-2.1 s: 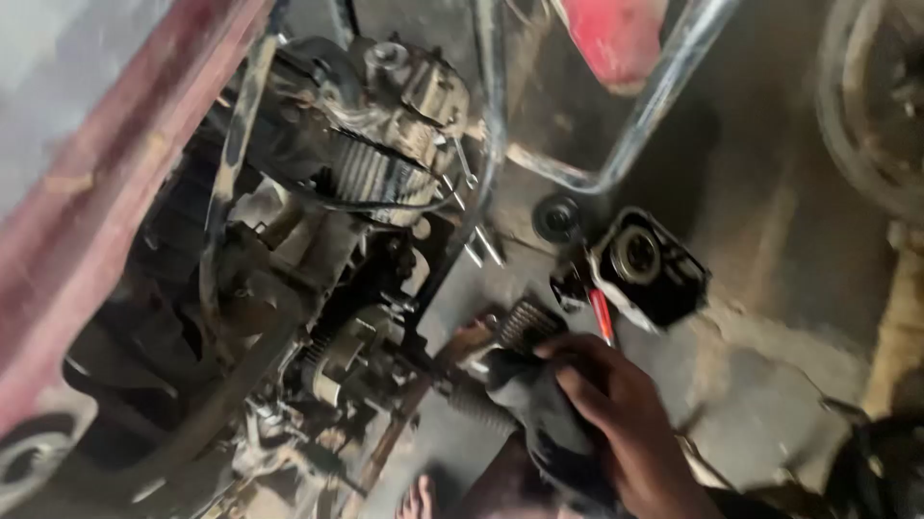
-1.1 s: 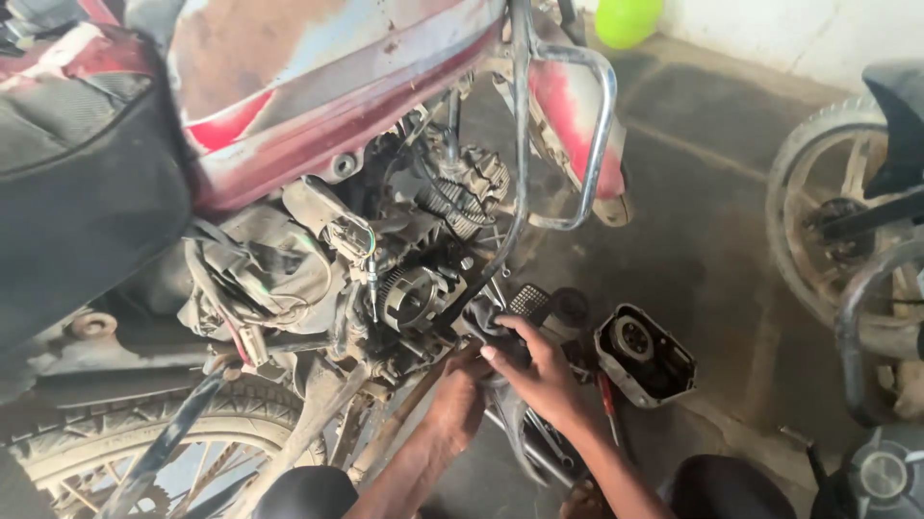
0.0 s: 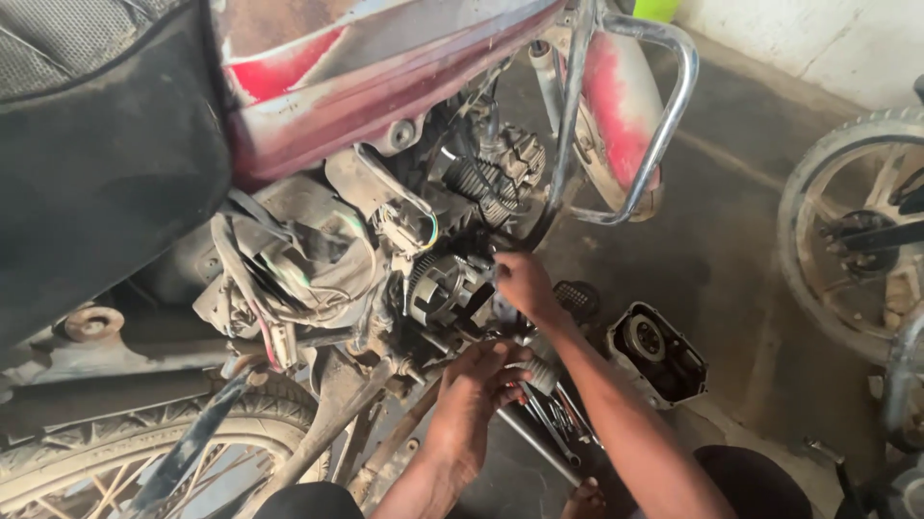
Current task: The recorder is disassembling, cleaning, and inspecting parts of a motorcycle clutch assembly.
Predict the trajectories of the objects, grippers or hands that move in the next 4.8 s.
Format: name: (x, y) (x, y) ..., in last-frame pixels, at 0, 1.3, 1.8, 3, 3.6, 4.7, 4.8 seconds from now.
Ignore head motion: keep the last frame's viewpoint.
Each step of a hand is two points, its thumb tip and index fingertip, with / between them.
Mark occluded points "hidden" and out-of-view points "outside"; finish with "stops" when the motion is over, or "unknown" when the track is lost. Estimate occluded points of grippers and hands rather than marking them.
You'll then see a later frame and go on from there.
dark grey cleaning rag: (500, 281) (498, 258) (492, 242) (486, 281) (460, 289) (480, 285) (481, 281)
left hand: (500, 348)/(515, 345) (497, 328)/(514, 328) (499, 328)/(514, 325) (455, 321)/(467, 316) (439, 305)/(467, 305) (417, 308)/(463, 309) (417, 309)/(461, 308)
right hand: (501, 261)/(496, 254) (525, 269)/(506, 260) (500, 265)/(490, 259) (498, 295)/(493, 278) (464, 315)/(462, 275) (489, 292)/(494, 283) (480, 282)/(483, 279)

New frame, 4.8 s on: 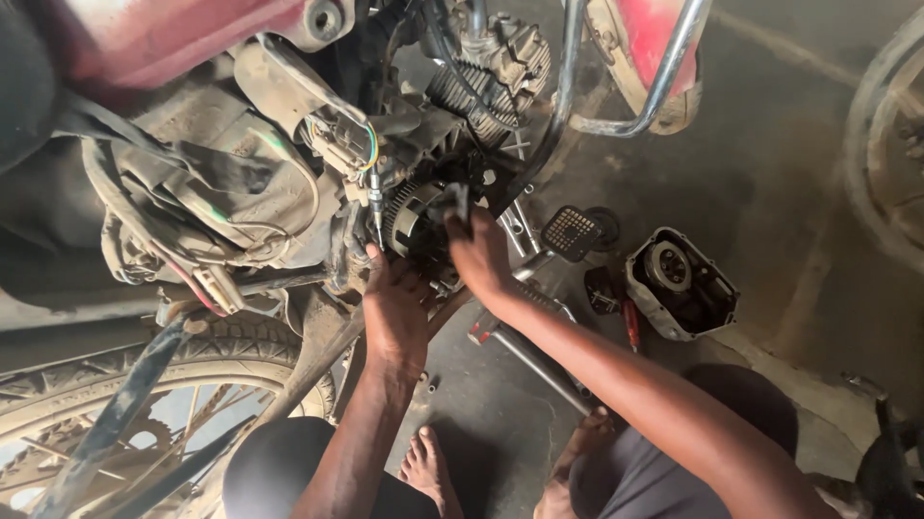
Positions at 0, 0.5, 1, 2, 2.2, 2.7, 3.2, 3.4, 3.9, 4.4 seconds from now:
dark grey cleaning rag: (450, 216) (437, 222) (474, 178) (420, 204) (447, 189) (429, 195) (419, 194) (426, 213) (475, 172) (460, 190)
left hand: (368, 248)/(425, 247) (358, 252)/(424, 243) (355, 253)/(415, 252) (348, 250)/(415, 236) (345, 252)/(415, 240) (348, 252)/(420, 242) (341, 248)/(410, 220) (346, 251)/(422, 236) (356, 249)/(420, 246) (362, 251)/(427, 244)
right hand: (449, 218)/(454, 214) (454, 246)/(432, 221) (512, 144)/(506, 135) (440, 214)/(418, 193) (455, 188)/(451, 179) (440, 207)/(450, 202) (441, 273)/(435, 259) (430, 265)/(443, 258) (469, 198)/(461, 164) (466, 192)/(462, 183)

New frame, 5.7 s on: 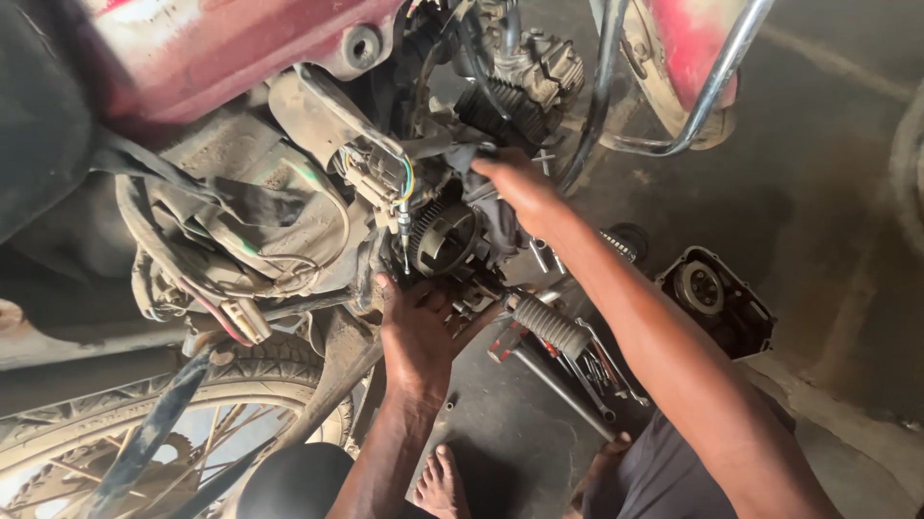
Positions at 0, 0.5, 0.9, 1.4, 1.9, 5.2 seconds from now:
dark grey cleaning rag: (488, 195) (510, 175) (456, 188) (454, 188) (447, 171) hidden
right hand: (475, 160)/(468, 173) (509, 142)/(495, 153) (450, 188)/(465, 192) (442, 193)/(448, 185) (441, 187)/(447, 167) (535, 176)/(535, 153)

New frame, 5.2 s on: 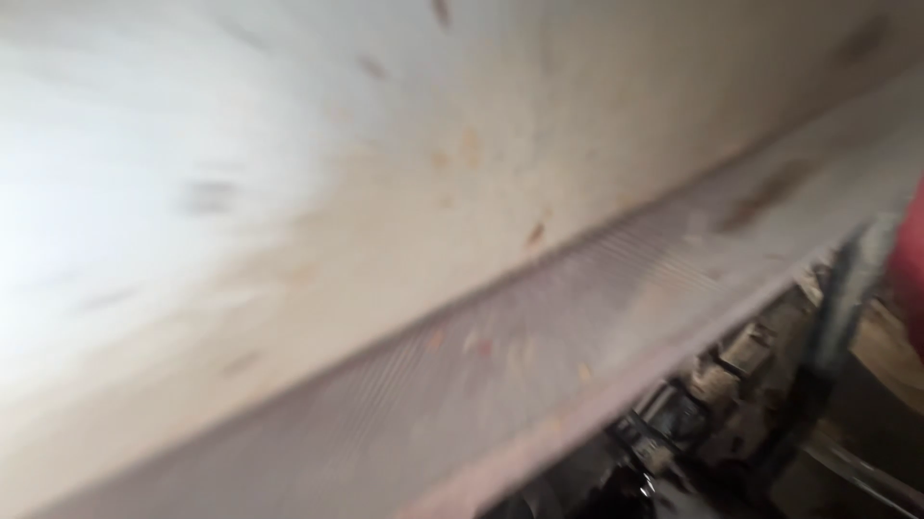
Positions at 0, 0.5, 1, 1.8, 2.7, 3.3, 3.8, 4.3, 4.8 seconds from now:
dark grey cleaning rag: hidden (490, 514) (540, 485) (609, 445) (574, 458) (538, 458) (525, 468) (548, 467) (534, 467)
right hand: outside outside/(483, 494) (485, 475)/(492, 475) (636, 424)/(643, 448) (621, 489)/(587, 443) (549, 486)/(542, 451) (572, 507)/(523, 479) (582, 502)/(551, 482) (579, 516)/(553, 476)

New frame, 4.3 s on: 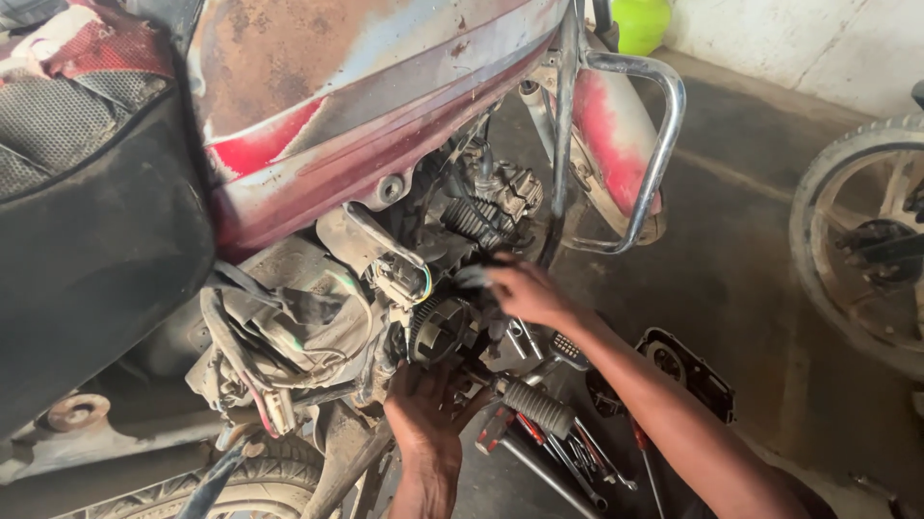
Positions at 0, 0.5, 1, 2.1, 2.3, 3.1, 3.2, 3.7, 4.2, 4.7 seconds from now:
dark grey cleaning rag: (474, 278) (465, 272) (468, 272) (470, 264) (473, 266) (483, 273) (484, 275) (518, 284) (493, 290) (490, 283)
left hand: (400, 366)/(429, 349) (404, 361)/(433, 346) (403, 359)/(429, 347) (405, 356)/(429, 342) (405, 354)/(430, 339) (407, 349)/(431, 335) (407, 348)/(431, 335) (407, 349)/(430, 336) (409, 342)/(428, 330) (408, 341)/(426, 324)
right hand: (494, 294)/(476, 287) (492, 296)/(476, 274) (480, 292)/(468, 271) (475, 277)/(473, 249) (484, 279)/(473, 261) (505, 293)/(487, 261) (507, 292)/(485, 262) (519, 275)/(517, 267) (511, 311)/(494, 277) (488, 280)/(488, 262)

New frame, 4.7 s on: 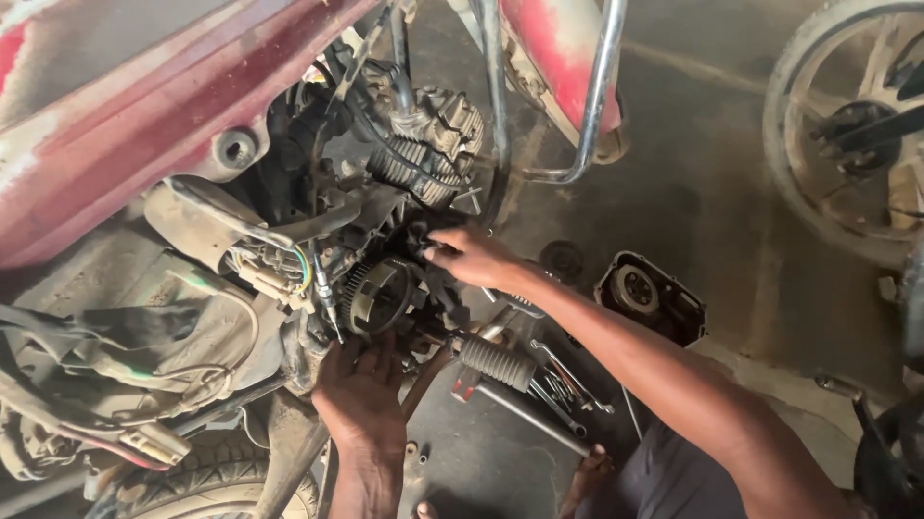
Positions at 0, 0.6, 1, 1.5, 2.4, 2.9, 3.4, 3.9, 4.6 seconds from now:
dark grey cleaning rag: (433, 259) (429, 256) (450, 267) (471, 263) (452, 264) (437, 277) (445, 270) (443, 276) (434, 248)
right hand: (429, 257)/(430, 235) (437, 259)/(427, 248) (455, 270)/(441, 256) (484, 270)/(475, 263) (475, 266)/(450, 258) (461, 284)/(433, 256) (458, 276)/(433, 248) (467, 280)/(438, 254) (433, 265)/(426, 238)

